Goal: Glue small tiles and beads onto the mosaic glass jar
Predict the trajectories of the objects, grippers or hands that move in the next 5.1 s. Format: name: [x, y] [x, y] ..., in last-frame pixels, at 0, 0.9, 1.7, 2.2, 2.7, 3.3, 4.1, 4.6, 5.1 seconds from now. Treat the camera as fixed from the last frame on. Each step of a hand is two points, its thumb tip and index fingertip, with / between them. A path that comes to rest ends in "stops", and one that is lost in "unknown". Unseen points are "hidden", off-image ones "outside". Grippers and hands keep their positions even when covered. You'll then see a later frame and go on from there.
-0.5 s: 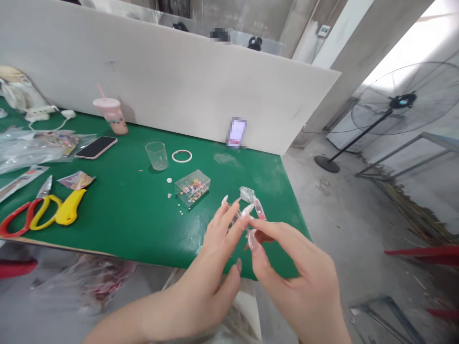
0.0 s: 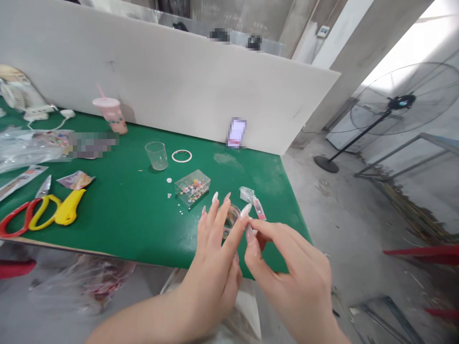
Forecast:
left hand: [225, 252]/[245, 217] [219, 248]/[248, 217] [215, 249]/[251, 218] [215, 258]/[249, 225] [225, 278]/[248, 228] [236, 289]/[237, 219] [232, 337]/[238, 225] [237, 341]/[241, 222] [246, 335]/[239, 227]
right hand: [256, 233]/[246, 228] [261, 239]/[250, 227] [260, 235]/[249, 229] [265, 236]/[254, 230] [268, 239]/[256, 234] [274, 241]/[262, 236] [264, 249]/[255, 237] [259, 247]/[248, 242] [258, 243]/[247, 238]

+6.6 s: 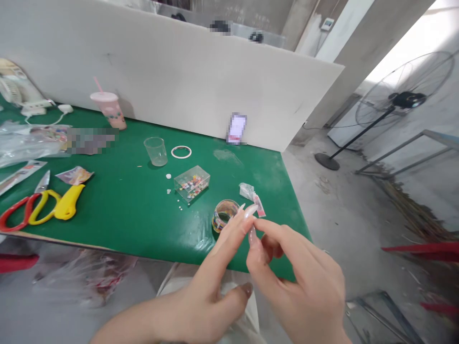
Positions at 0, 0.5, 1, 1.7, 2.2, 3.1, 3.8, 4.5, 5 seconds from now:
left hand: [246, 286]/[250, 220] [249, 343]/[249, 224] [250, 329]/[247, 222] [242, 283]/[248, 221] [254, 337]/[246, 220] [244, 294]/[250, 227] [245, 303]/[245, 230] [244, 305]/[248, 231] [244, 303]/[243, 229]
right hand: [260, 235]/[250, 229] [265, 239]/[254, 233] [265, 241]/[253, 231] [258, 236]/[248, 233] [269, 240]/[257, 234] [262, 251]/[252, 243] [268, 243]/[254, 232] [261, 246]/[251, 236] [264, 240]/[252, 231]

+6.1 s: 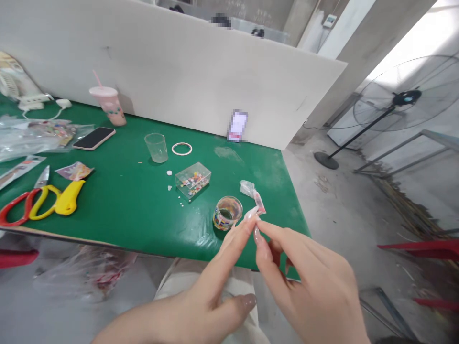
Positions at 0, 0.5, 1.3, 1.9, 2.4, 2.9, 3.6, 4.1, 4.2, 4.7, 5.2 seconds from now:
left hand: [244, 297]/[250, 225] [251, 307]/[249, 221] [245, 306]/[250, 220] [238, 302]/[251, 219] [248, 301]/[251, 218] [251, 288]/[248, 220] [245, 289]/[251, 216] [230, 251]/[251, 212] [231, 246]/[252, 212] [231, 241]/[254, 213] [229, 231]/[254, 204]
right hand: [264, 237]/[255, 233] [268, 233]/[255, 228] [272, 234]/[260, 230] [268, 237]/[255, 231] [268, 235]/[258, 227] [264, 230]/[253, 222] [267, 243]/[258, 236] [261, 244]/[251, 232] stops

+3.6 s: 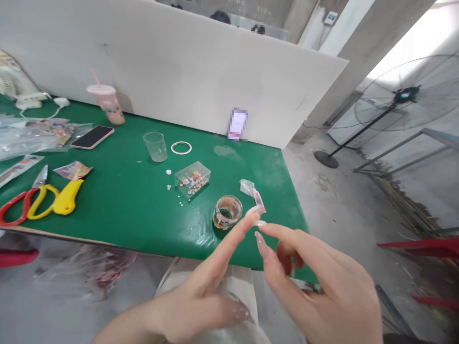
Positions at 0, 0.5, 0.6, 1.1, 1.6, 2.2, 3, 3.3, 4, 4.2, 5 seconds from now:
left hand: [244, 289]/[251, 215] [230, 251]/[251, 212] [231, 246]/[251, 211] [230, 241]/[253, 212] [229, 231]/[253, 203] [224, 239]/[247, 203] [232, 233]/[253, 205] [229, 230]/[246, 198] [234, 237]/[247, 207] [234, 238]/[247, 206] [222, 242]/[246, 208]
right hand: [267, 243]/[257, 236] [261, 244]/[251, 232] [260, 244]/[250, 232] [261, 236]/[249, 229] [261, 234]/[248, 230] [260, 242]/[249, 236] [257, 230]/[247, 222] [257, 230]/[246, 227] [258, 235]/[247, 225] [257, 238]/[246, 232] [264, 237]/[248, 225]

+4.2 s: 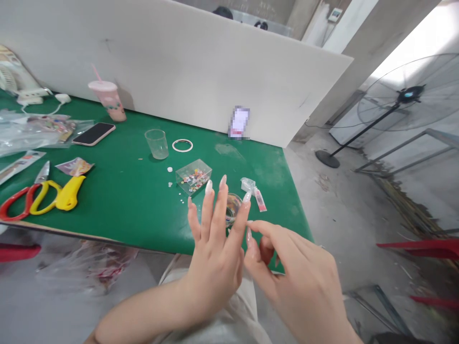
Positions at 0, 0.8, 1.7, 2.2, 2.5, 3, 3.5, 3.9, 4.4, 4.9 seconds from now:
left hand: [236, 235]/[249, 203] [224, 239]/[249, 205] [231, 233]/[248, 199] [230, 234]/[251, 201] [227, 233]/[248, 202] [231, 230]/[253, 202] [227, 234]/[253, 204] [226, 250]/[266, 231] [224, 256]/[261, 245] [220, 258]/[255, 241]
right hand: [259, 235]/[248, 229] [267, 234]/[250, 222] [265, 236]/[252, 229] [261, 232]/[250, 219] [265, 230]/[250, 224] [263, 228]/[252, 225] [266, 238]/[256, 236] [282, 248]/[270, 237] [272, 260]/[256, 246] [266, 252]/[255, 237]

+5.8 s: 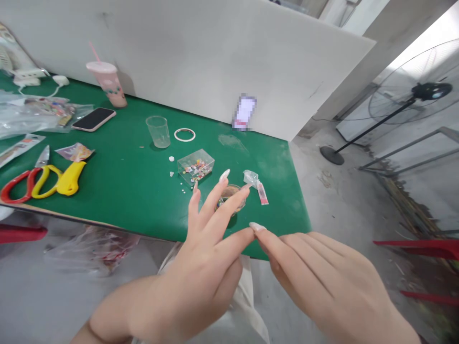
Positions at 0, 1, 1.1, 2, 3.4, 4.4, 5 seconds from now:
right hand: [281, 252]/[259, 233] [272, 258]/[258, 233] [271, 261]/[256, 233] [279, 252]/[261, 231] [278, 261]/[254, 236] [274, 257]/[261, 236] [279, 264]/[256, 238]

